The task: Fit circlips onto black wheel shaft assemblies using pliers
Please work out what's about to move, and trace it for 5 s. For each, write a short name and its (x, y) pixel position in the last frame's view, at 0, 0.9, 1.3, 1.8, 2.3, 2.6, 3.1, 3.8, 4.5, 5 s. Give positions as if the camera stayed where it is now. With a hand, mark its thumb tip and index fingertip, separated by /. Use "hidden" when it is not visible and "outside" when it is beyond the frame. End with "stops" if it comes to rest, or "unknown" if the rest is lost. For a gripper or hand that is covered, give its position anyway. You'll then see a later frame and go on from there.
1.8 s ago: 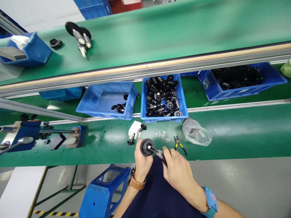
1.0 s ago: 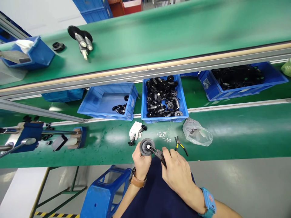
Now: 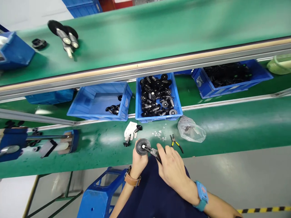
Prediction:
black wheel shaft assembly: (143, 147) (144, 147) (145, 148) (143, 150) (144, 150) (144, 150) (145, 151) (134, 140) hidden hidden
black-handled pliers: (156, 154) (184, 140) stops
yellow-and-black pliers: (175, 142) (174, 142) (169, 148) (162, 159) (163, 159) (162, 158) (163, 159) (167, 143) (174, 143) (174, 143)
left hand: (146, 147)/(146, 142) (151, 148)/(150, 144) (148, 149)/(149, 145) (142, 151)/(148, 147) (143, 151)/(148, 146) (142, 151)/(148, 146) (143, 152)/(148, 148) (140, 141)/(138, 140) (117, 119)/(115, 118) (133, 140)/(133, 140)
right hand: (161, 156)/(158, 145) (174, 146)/(175, 144) (166, 152)/(165, 145) (161, 161)/(159, 154) (161, 162)/(159, 154) (162, 161)/(159, 153) (162, 160)/(160, 154) (164, 145)/(165, 145) (157, 114)/(158, 111) (151, 109)/(155, 106)

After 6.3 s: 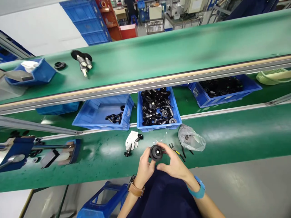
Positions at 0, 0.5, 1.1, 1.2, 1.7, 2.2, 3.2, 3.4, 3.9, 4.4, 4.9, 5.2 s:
black wheel shaft assembly: (156, 153) (154, 158) (143, 151) (143, 151) (145, 152) (148, 150) (149, 147) (149, 147) (148, 148) (148, 149) (159, 155) (156, 154)
small metal circlip: hidden hidden hidden hidden hidden (162, 148) (157, 148) (156, 148) (156, 149) (156, 152) (153, 152) (151, 151)
left hand: (155, 156)/(157, 153) (156, 160)/(157, 157) (147, 154)/(147, 158) (147, 154)/(148, 157) (152, 153)/(150, 156) (156, 151)/(153, 157) (157, 149)/(155, 149) (157, 148)/(154, 150) (158, 149)/(154, 151) (158, 150)/(154, 153) (155, 153)/(156, 155) (155, 153)/(156, 152)
right hand: (156, 166)/(156, 144) (158, 159)/(156, 150) (161, 151)/(163, 147) (161, 151)/(163, 147) (161, 148)/(162, 146) (160, 146)/(161, 145) (158, 148)/(156, 150) (157, 150)/(155, 148) (157, 150)/(156, 152) (158, 154)/(156, 155) (179, 149)/(183, 147) (182, 151)/(183, 148)

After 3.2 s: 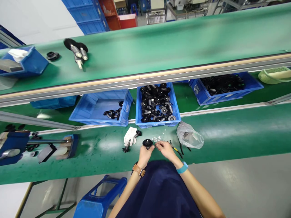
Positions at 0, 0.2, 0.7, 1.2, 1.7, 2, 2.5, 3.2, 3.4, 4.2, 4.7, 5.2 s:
black wheel shaft assembly: (148, 144) (148, 144) (147, 144) (147, 145) (157, 152) (155, 150) (134, 147) (135, 149) (136, 150) (137, 149) (140, 151) (147, 153)
black-handled pliers: (183, 147) (183, 147) (183, 147) (183, 147) (181, 146) (180, 145) (164, 152) (160, 152) (160, 151) (160, 152) (162, 152) (161, 157)
small metal circlip: (156, 145) (154, 145) (154, 146) (155, 148) (152, 148) (150, 148) (146, 148) (147, 150) (148, 151) (149, 151) (152, 151) (149, 153)
left hand: (156, 145)/(153, 146) (156, 145)/(153, 146) (156, 146)/(152, 148) (157, 147)/(152, 149) (153, 150)/(154, 151) (153, 150)/(154, 149) (147, 148)/(142, 150) (149, 150)/(144, 153) (150, 150)/(145, 153) (150, 151)/(145, 154) (151, 151)/(146, 153) (148, 153)/(151, 150)
right hand: (156, 145)/(154, 146) (155, 146)/(153, 145) (156, 147)/(154, 149) (156, 150)/(154, 151) (177, 146)/(181, 144) (180, 148)/(181, 145) (166, 159)/(164, 155) (165, 153)/(159, 147) (164, 153)/(159, 147) (164, 153)/(159, 146) (167, 153)/(164, 151) (166, 159)/(166, 159)

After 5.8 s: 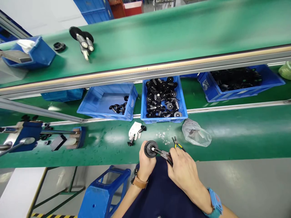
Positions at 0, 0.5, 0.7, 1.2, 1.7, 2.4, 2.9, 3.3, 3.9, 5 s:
black wheel shaft assembly: (151, 149) (151, 149) (150, 149) (151, 149) (152, 148) (152, 149) (149, 148) (146, 144) (148, 147) (147, 151)
black-handled pliers: (166, 156) (166, 156) (165, 156) (165, 156) (167, 153) (167, 154) (164, 156) (175, 140) (187, 143) (187, 143)
yellow-and-black pliers: (176, 144) (176, 144) (176, 144) (176, 144) (176, 144) (176, 144) (176, 144) (176, 144) (176, 145) (167, 159)
left hand: (151, 149)/(155, 146) (151, 150)/(155, 147) (150, 150)/(154, 147) (150, 150)/(154, 146) (153, 150)/(157, 147) (154, 150)/(154, 144) (148, 150)/(150, 143) (151, 144)/(148, 140) (155, 149)/(154, 143) (150, 151)/(149, 148)
right hand: (172, 158)/(171, 160) (173, 160)/(171, 161) (173, 160)/(171, 161) (173, 160)/(171, 160) (173, 154)/(172, 155) (174, 155)/(172, 156) (167, 161)/(167, 161) (174, 144)/(176, 144) (174, 150)/(178, 146) (170, 163)/(167, 154)

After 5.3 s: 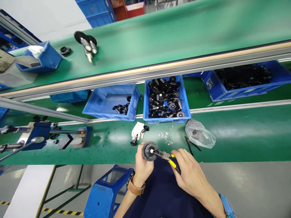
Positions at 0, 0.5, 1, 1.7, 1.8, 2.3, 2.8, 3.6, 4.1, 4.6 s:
black-handled pliers: (190, 144) (190, 144) (190, 144) (190, 144) (190, 144) (190, 144) (190, 144) (190, 144) (189, 143) (179, 157)
yellow-and-black pliers: (170, 159) (170, 159) (170, 160) (170, 159) (170, 159) (171, 160) (168, 162) (180, 146) stops
left hand: (153, 152)/(152, 148) (153, 153)/(152, 148) (153, 155)/(152, 151) (153, 153)/(152, 150) (153, 154)/(153, 150) (153, 155)/(153, 153) (155, 150)/(153, 153) (157, 145)/(153, 150) (162, 147)/(156, 154) (156, 146)/(153, 152)
right hand: (174, 163)/(170, 155) (177, 162)/(170, 154) (181, 162)/(172, 153) (182, 161)/(173, 154) (182, 161)/(173, 154) (183, 161)/(173, 153) (181, 163)/(172, 156) (178, 149)/(180, 149) (191, 146)/(193, 146) (175, 156)/(173, 153)

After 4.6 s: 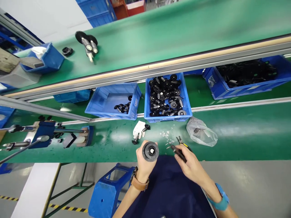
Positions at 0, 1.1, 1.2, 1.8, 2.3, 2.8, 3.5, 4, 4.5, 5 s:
black-handled pliers: (178, 153) (166, 155) (166, 155) (167, 157) (167, 157) (165, 158) (164, 160) (189, 140) (192, 141) (192, 141)
right hand: (176, 154)/(174, 152) (173, 162)/(169, 154) (173, 163)/(169, 155) (176, 165)/(170, 156) (177, 165)/(171, 153) (177, 166)/(172, 161) (177, 167)/(171, 162) (188, 142)/(192, 141) (180, 149)/(185, 146) (178, 150)/(176, 146)

